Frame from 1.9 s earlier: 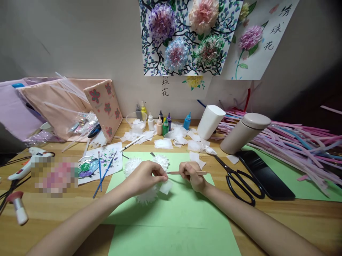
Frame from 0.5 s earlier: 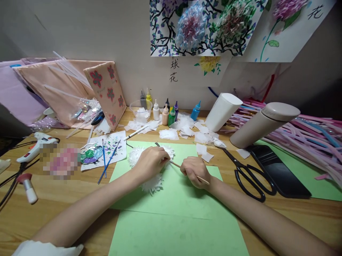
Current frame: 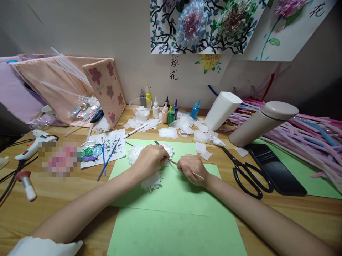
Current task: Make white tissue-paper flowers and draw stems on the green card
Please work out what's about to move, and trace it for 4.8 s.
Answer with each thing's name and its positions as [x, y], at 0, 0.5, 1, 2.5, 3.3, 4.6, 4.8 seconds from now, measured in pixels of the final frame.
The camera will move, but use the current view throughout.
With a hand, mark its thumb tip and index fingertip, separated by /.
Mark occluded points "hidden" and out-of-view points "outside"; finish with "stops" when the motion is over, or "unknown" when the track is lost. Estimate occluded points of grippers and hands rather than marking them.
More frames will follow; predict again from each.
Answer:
wooden craft stick: [186, 169] [184, 168] [185, 169] [189, 148] [203, 147] [190, 153] [190, 152]
left hand: [166, 158]/[169, 159] [152, 146]/[156, 147] [151, 146]/[155, 149] [164, 132]/[163, 132] [178, 159]/[177, 160] [153, 144]/[156, 145] [153, 144]/[156, 146]
right hand: [182, 165]/[183, 174] [179, 164]/[180, 173] [180, 163]/[181, 173] [192, 136]/[190, 150] [207, 136]/[204, 150] [188, 143]/[185, 156] [190, 141]/[187, 155]

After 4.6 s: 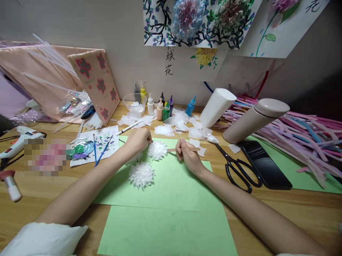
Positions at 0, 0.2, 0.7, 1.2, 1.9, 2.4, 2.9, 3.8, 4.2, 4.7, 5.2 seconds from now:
wooden craft stick: [183, 149] [183, 148] [182, 164] [180, 165] [195, 150] [210, 149] [210, 149] [182, 151] [192, 162] [184, 157] [186, 157]
white tissue square: [201, 151] [201, 151] [201, 151] [201, 151] [201, 151] [201, 151] [202, 152] [172, 150] [170, 152] hidden hidden
right hand: [182, 140]/[179, 153] [183, 138]/[180, 152] [177, 157]/[178, 168] [175, 158]/[176, 168] [191, 139]/[189, 153] [207, 149]/[206, 149] [206, 151]/[206, 150] [173, 150]/[178, 149] [190, 152]/[188, 166] [180, 149]/[180, 162] [182, 145]/[181, 159]

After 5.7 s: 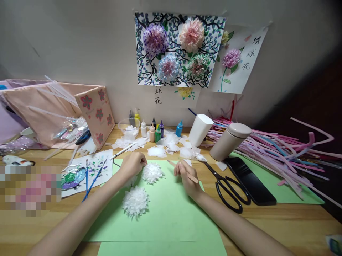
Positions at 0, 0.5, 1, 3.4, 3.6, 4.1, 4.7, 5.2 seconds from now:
wooden craft stick: [183, 171] [174, 164] [176, 163] hidden [211, 168] [174, 178] [172, 174] [177, 186]
white tissue square: hidden hidden hidden hidden [154, 148] [161, 184] [160, 180] [160, 177]
left hand: [143, 164]/[145, 165] [143, 158]/[145, 159] [154, 153]/[155, 151] [154, 149]/[153, 149] [154, 148]/[152, 150] [158, 183]/[158, 183] [156, 178]/[157, 178] [158, 174]/[158, 175]
right hand: [179, 164]/[178, 175] [172, 164]/[170, 166] [173, 163]/[171, 164] [264, 202]/[237, 211] [226, 155]/[208, 162] [165, 183]/[170, 181] [167, 177]/[168, 179] [179, 181]/[177, 193]

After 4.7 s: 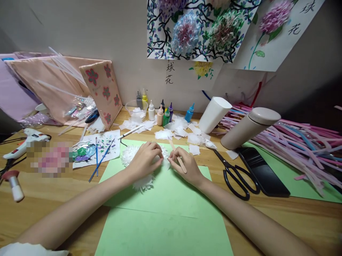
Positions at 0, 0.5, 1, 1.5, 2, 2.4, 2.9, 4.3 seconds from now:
wooden craft stick: [178, 156] [183, 167] [180, 166] [179, 160] [180, 165] [189, 161] [182, 133] [194, 130]
left hand: [161, 159]/[162, 160] [163, 155]/[163, 157] [151, 145]/[153, 146] [147, 147]/[148, 147] stops
right hand: [173, 159]/[174, 161] [185, 163]/[182, 174] [181, 159]/[177, 171] [181, 151]/[177, 165] [181, 157]/[178, 171] [191, 152]/[188, 166] [180, 137]/[177, 137] [186, 131]/[188, 130]

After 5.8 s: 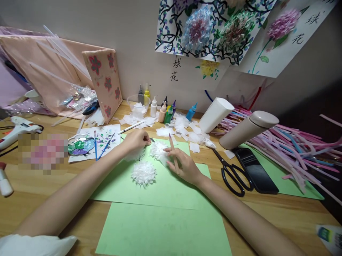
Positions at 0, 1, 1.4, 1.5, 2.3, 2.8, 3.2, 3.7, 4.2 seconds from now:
wooden craft stick: [173, 150] [182, 167] [180, 161] [180, 162] [183, 163] [181, 141] [190, 150] [181, 153] [182, 153]
white tissue square: hidden hidden hidden hidden hidden [177, 137] [174, 150] [169, 155] [169, 155]
right hand: [170, 162]/[168, 159] [180, 164]/[177, 174] [179, 155]/[179, 168] [179, 155]/[179, 168] [183, 156]/[182, 170] [177, 144]/[176, 142] [179, 151]/[182, 151] [174, 158]/[176, 155] [173, 158]/[177, 154]

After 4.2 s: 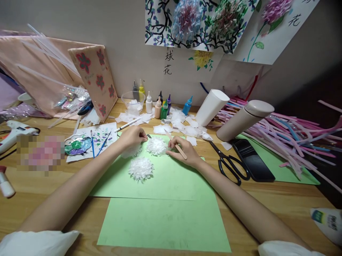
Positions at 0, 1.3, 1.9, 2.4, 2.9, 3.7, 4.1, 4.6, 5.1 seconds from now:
wooden craft stick: [178, 147] [179, 156] [179, 154] [195, 138] [197, 137] [175, 150] [184, 163] [178, 161] [176, 161]
white tissue square: hidden hidden hidden [190, 140] [190, 141] [162, 155] [162, 156] hidden hidden
right hand: [169, 152]/[173, 149] [174, 149]/[176, 161] [174, 147]/[176, 159] [193, 143]/[194, 143] [195, 139]/[196, 140] [170, 153]/[170, 153] [185, 157]/[179, 170] [175, 155]/[173, 167] [172, 154]/[173, 166]

